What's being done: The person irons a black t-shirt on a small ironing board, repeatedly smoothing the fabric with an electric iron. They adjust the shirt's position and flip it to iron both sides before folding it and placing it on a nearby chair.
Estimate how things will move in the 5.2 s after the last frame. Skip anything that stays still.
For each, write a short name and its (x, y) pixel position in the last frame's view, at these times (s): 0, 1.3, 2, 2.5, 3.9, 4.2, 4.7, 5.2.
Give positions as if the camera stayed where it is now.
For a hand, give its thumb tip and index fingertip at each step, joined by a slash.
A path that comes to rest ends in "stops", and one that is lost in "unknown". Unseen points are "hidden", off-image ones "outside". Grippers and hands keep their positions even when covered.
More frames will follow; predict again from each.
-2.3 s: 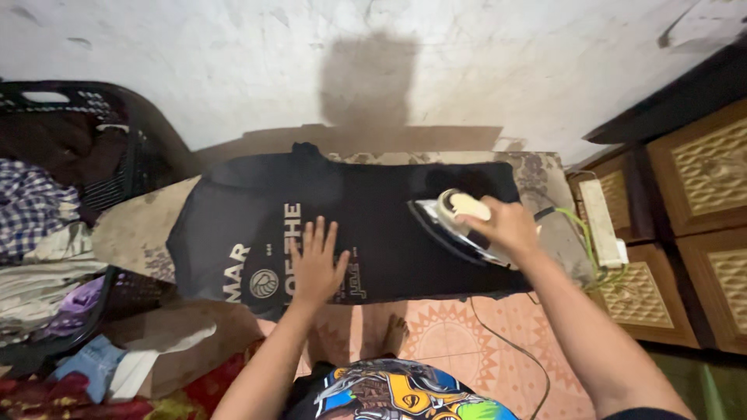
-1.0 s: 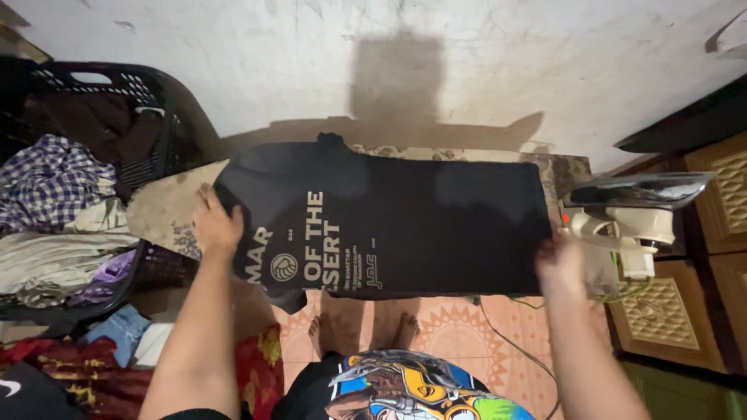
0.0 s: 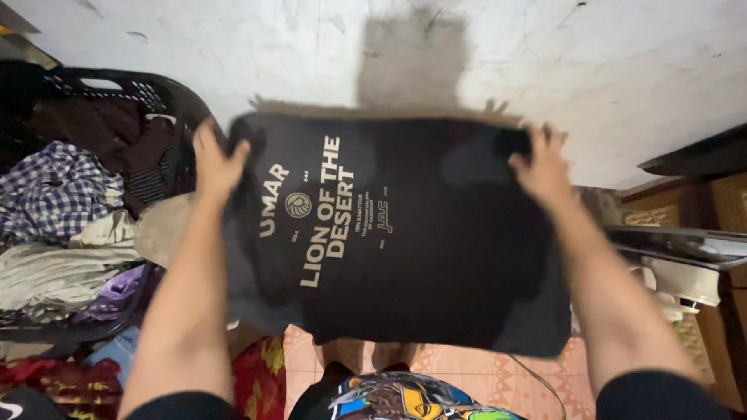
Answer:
black printed t-shirt: (391, 228) (407, 111) (374, 240) (377, 244) (379, 239) (376, 241) (376, 241) (358, 237)
cream electric iron: (668, 266) (668, 266) (668, 266) (668, 266) (475, 263) (514, 262) (562, 270) (612, 225)
left hand: (242, 146)/(207, 124) (158, 65)/(147, 45) (200, 270)/(192, 271) (307, 299)/(287, 288) (312, 310)/(315, 303) (352, 306)/(339, 283) (380, 304)/(383, 274) (312, 293)/(323, 275)
right hand: (516, 162)/(533, 130) (669, 102)/(670, 89) (546, 280)/(567, 271) (605, 277)/(658, 285) (466, 254)/(482, 238) (507, 256)/(526, 244) (565, 249)/(587, 264) (591, 242)/(611, 233)

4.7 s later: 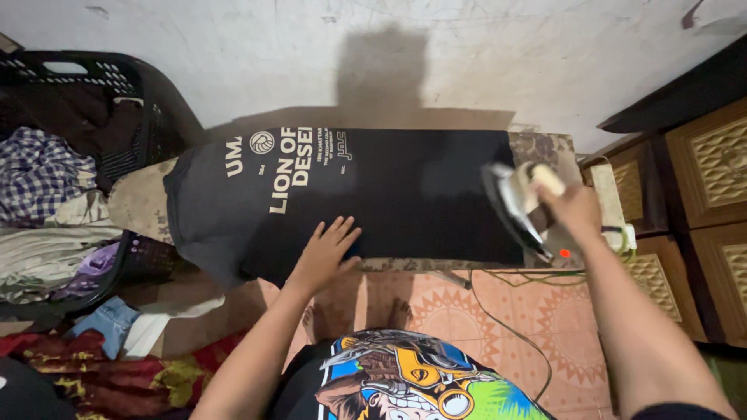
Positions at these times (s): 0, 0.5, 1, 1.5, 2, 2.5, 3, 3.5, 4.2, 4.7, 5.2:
black printed t-shirt: (348, 198) (327, 195) (351, 190) (343, 191) (340, 183) (200, 108) (219, 130) (194, 215) (182, 350) outside outside
cream electric iron: (531, 210) (576, 161) (575, 176) (575, 176) (575, 176) hidden hidden hidden hidden hidden hidden
left hand: (356, 260)/(356, 230) (286, 254)/(295, 235) (313, 250)/(313, 232) (193, 222)/(193, 210) (212, 196)/(223, 159) outside outside outside outside outside outside
right hand: (533, 189)/(556, 203) (558, 180)/(577, 170) (456, 207)/(481, 200) (258, 265)/(260, 244) (287, 234)/(275, 231) outside unknown

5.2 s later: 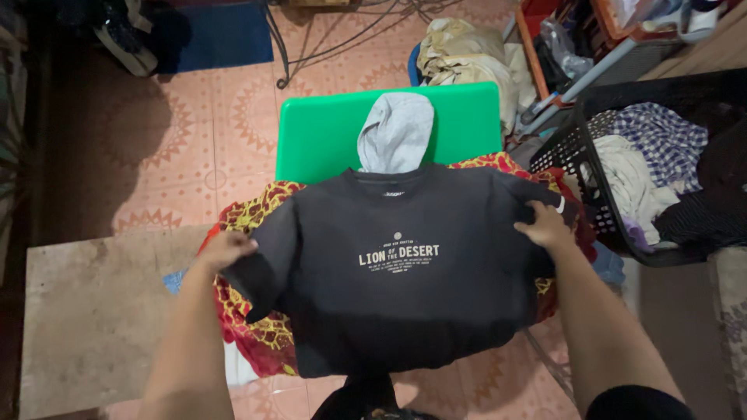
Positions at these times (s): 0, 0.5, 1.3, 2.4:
black printed t-shirt: (399, 271) (413, 242) (428, 216) (401, 226)
left hand: (260, 244)/(251, 244) (249, 197)/(237, 189) (401, 239)/(401, 210) (309, 284)/(296, 282)
right hand: (510, 225)/(526, 199) (555, 219)/(580, 196) (593, 176)/(606, 174) (496, 274)/(508, 270)

